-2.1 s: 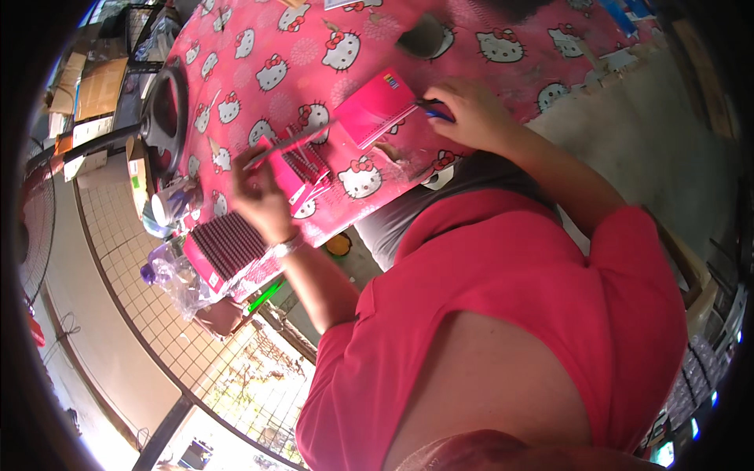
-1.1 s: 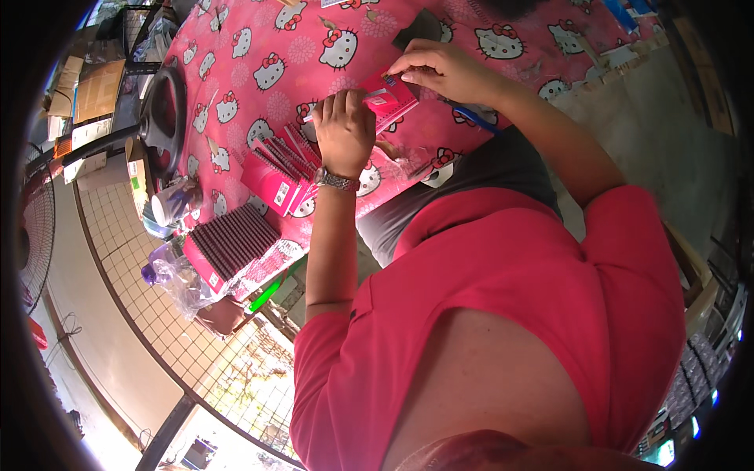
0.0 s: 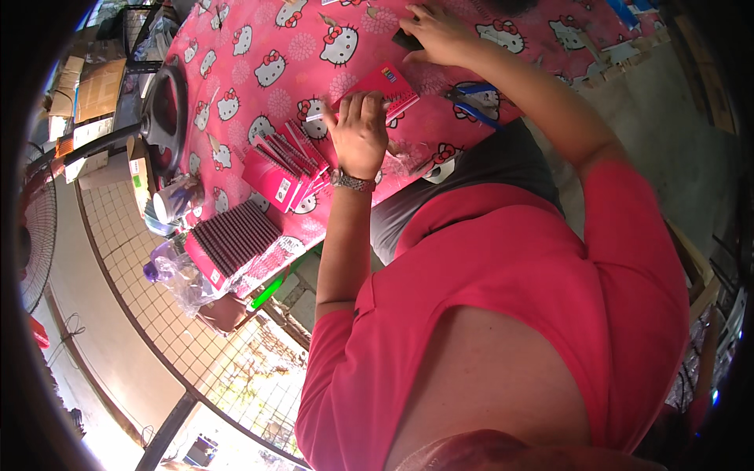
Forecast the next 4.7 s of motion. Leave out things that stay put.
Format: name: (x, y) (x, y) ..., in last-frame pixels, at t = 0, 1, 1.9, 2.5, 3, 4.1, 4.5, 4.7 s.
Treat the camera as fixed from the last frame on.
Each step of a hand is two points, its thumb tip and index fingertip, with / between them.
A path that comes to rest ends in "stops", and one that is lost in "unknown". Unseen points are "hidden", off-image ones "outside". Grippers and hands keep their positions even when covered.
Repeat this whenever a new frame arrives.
blue-handled pliers: (470, 100) (470, 100) (470, 100) (379, 120) (394, 123) (464, 89) stops
dark gray rubber pad: (408, 39) (384, 85) (404, 35) (416, 31) stops
pink notebook: (368, 108) (368, 113) (365, 99) (380, 81) (344, 103) (267, 176) stops
left hand: (386, 105)/(375, 94) (378, 108)/(357, 95) (340, 101)/(328, 96) (356, 105)/(349, 97) (319, 132)/(310, 127) (381, 129)/(382, 114) (373, 98)/(364, 90) (376, 100)/(365, 89)
right hand: (402, 49)/(401, 22) (393, 95)/(366, 87) (399, 53)/(388, 22) (394, 138)/(383, 102) (400, 127)/(394, 110) (425, 66)/(411, 59) (398, 80)/(387, 73) (403, 90)/(391, 83)

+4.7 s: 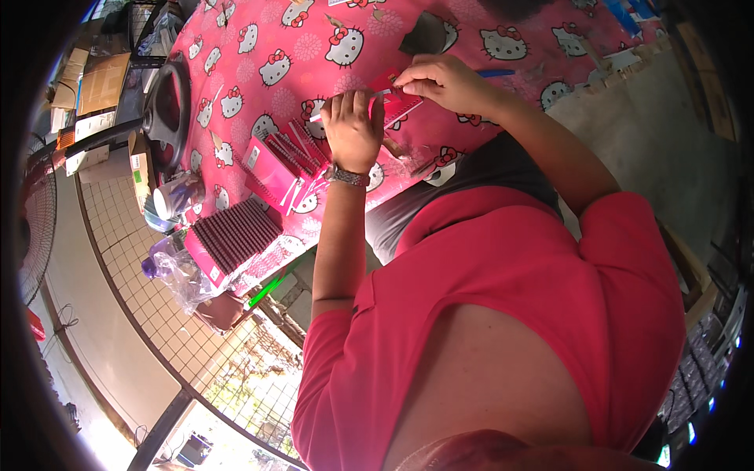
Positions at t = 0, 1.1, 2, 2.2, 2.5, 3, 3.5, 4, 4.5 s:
blue-handled pliers: (492, 74) (492, 74) (492, 74) (492, 74) hidden hidden hidden hidden (467, 100)
dark gray rubber pad: (424, 34) (397, 83) (376, 92) (365, 94) (341, 87) (354, 96) (347, 87) (336, 82) (413, 27)
pink notebook: (382, 106) (372, 118) (365, 118) (364, 116) (362, 112) (365, 116) (364, 117) (359, 118) (349, 102)
left hand: (380, 101)/(369, 90) (388, 112)/(370, 101) (382, 111)/(359, 99) (365, 109)/(344, 101) (355, 109)/(339, 100) (353, 112)/(337, 103) (351, 113)/(328, 107) (349, 114)/(324, 107) (341, 104)/(329, 108)
right hand: (407, 91)/(396, 84) (417, 91)/(383, 92) (401, 97)/(372, 89) (385, 98)/(354, 94) (372, 93)/(348, 94) (380, 100)/(358, 99) (365, 91)/(341, 86) (356, 78)/(331, 72) (476, 105)/(471, 77)

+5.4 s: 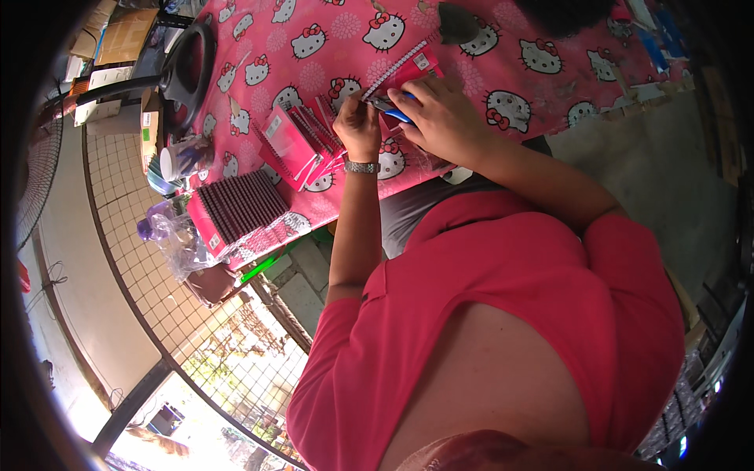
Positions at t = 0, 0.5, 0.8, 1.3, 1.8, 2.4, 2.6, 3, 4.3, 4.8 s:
blue-handled pliers: (392, 108) (503, 89) (533, 83) stops
dark gray rubber pad: (457, 24) (457, 24) (457, 24) (457, 24) (457, 24) (457, 24) (457, 24) (457, 24) (438, 62) (427, 74)
pink notebook: (401, 74) (285, 144) (291, 148) stops
left hand: (372, 98)/(367, 88) (249, 127)/(249, 115) (336, 102)/(321, 84) (405, 109)/(413, 94) (416, 80)/(403, 70) (422, 79)/(415, 68) (422, 80)/(416, 69) (421, 82)/(417, 71) (423, 97)/(404, 82) (419, 94)/(399, 79)
right hand: (406, 126)/(395, 93) (500, 86)/(500, 63) (514, 8)/(516, 0) outside (444, 67)/(435, 57) (449, 73)/(442, 68) (453, 72)/(443, 67) (452, 83)/(442, 74) (452, 85)/(430, 75) (436, 83)/(416, 72)

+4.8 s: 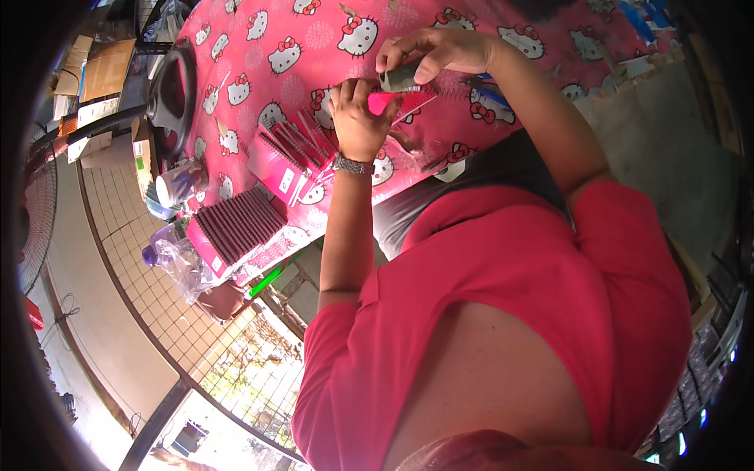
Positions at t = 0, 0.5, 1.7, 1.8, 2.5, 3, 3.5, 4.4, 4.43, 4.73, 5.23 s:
blue-handled pliers: (488, 88) hidden (388, 122) (381, 121) (479, 91) (482, 96) stops
dark gray rubber pad: (401, 78) (370, 76) (426, 27) (426, 27) (426, 27) (426, 27) (426, 27) (426, 27) (426, 27) (426, 27) (405, 81)
pink notebook: (384, 102) (384, 99) (390, 75) (389, 75) (277, 155) stops
pink notebook: hidden hidden hidden hidden (391, 98) (391, 98) (389, 103) (395, 100) (398, 100) (392, 105) (381, 112)
left hand: (399, 97)/(376, 84) (370, 95)/(356, 85) (364, 102)/(356, 94) (363, 105)/(357, 98) (268, 198)/(262, 198) (338, 137)/(322, 129) (377, 117)/(382, 100) (401, 93)/(391, 82) (404, 94)/(394, 82) (403, 100)/(394, 87) (392, 107)/(377, 97)
right hand: (412, 85)/(391, 76) (383, 80)/(368, 75) (402, 132)/(387, 97) (396, 131)/(379, 99) (470, 81)/(477, 64) outside (441, 56)/(428, 47) (415, 85)/(406, 69) (415, 85)/(406, 67) (406, 88)/(393, 70) (416, 90)/(398, 76)

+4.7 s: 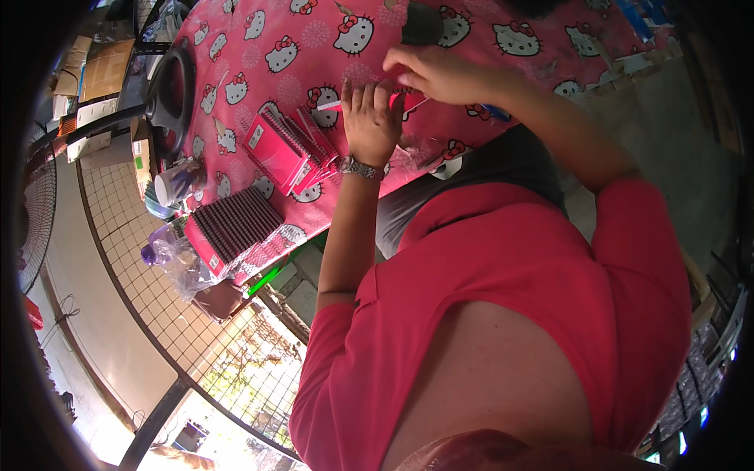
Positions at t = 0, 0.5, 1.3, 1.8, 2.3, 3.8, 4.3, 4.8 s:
blue-handled pliers: (495, 111) (495, 111) (495, 111) (495, 111) (465, 106) (482, 70) stops
dark gray rubber pad: (422, 26) (401, 77) (385, 80) (439, 19) (452, 15) stops
pink notebook: (389, 101) (378, 109) (373, 109) (389, 93) (386, 80) hidden (275, 156) (275, 156)
pink notebook: hidden hidden hidden hidden hidden (385, 97) (380, 82) (370, 106)
left hand: (399, 96)/(390, 83) (389, 103)/(373, 93) (381, 101)/(352, 94) (367, 94)/(355, 93) (366, 101)/(354, 95) (285, 115)/(268, 106) (379, 79)/(378, 82) (391, 93)/(386, 85)
right hand: (402, 84)/(390, 67) (413, 86)/(395, 72) (402, 88)/(378, 83) (443, 13)/(441, 0) (469, 115)/(465, 81) (401, 95)/(389, 65) (400, 106)/(399, 92) outside

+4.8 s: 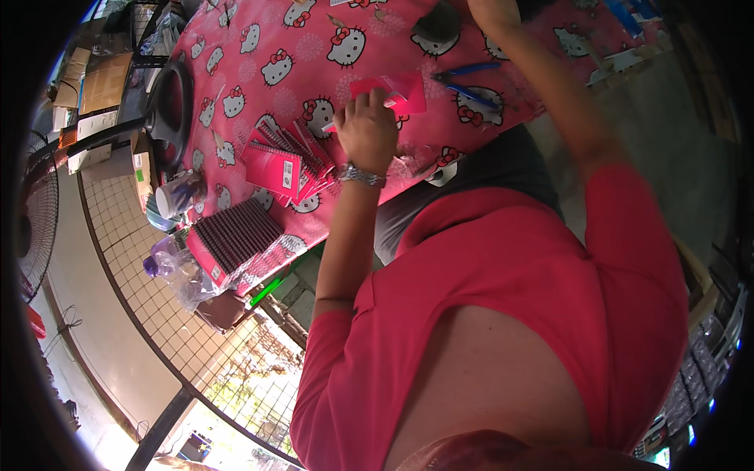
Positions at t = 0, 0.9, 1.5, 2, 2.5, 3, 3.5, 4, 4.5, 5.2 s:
blue-handled pliers: (464, 82) (464, 82) (464, 82) (464, 82) (464, 82) (464, 82) (464, 82) (464, 82) (464, 82) (448, 101)
dark gray rubber pad: (438, 24) (438, 24) (438, 24) (438, 24) (424, 36) (408, 92) (391, 102) (375, 99) (375, 79) (432, 34)
pink notebook: (363, 119) (363, 119) (361, 119) (363, 121) (362, 124) (382, 125) (373, 125) (384, 121) (386, 121) (381, 87)
left hand: (383, 105)/(377, 97) (400, 103)/(385, 98) (389, 104)/(382, 96) (395, 109)/(387, 96) (392, 113)/(378, 101) (396, 124)/(376, 113) (375, 123)/(359, 110) (374, 121)/(356, 110) (370, 121)/(354, 111) (358, 112)/(348, 107)
right hand: outside (415, 88)/(405, 84) (412, 93)/(397, 88) (409, 104)/(399, 88) (422, 49)/(418, 29) (425, 105)/(397, 98) (408, 109)/(377, 104) (395, 112)/(367, 109) (386, 95)/(367, 77) (461, 116)/(450, 81)

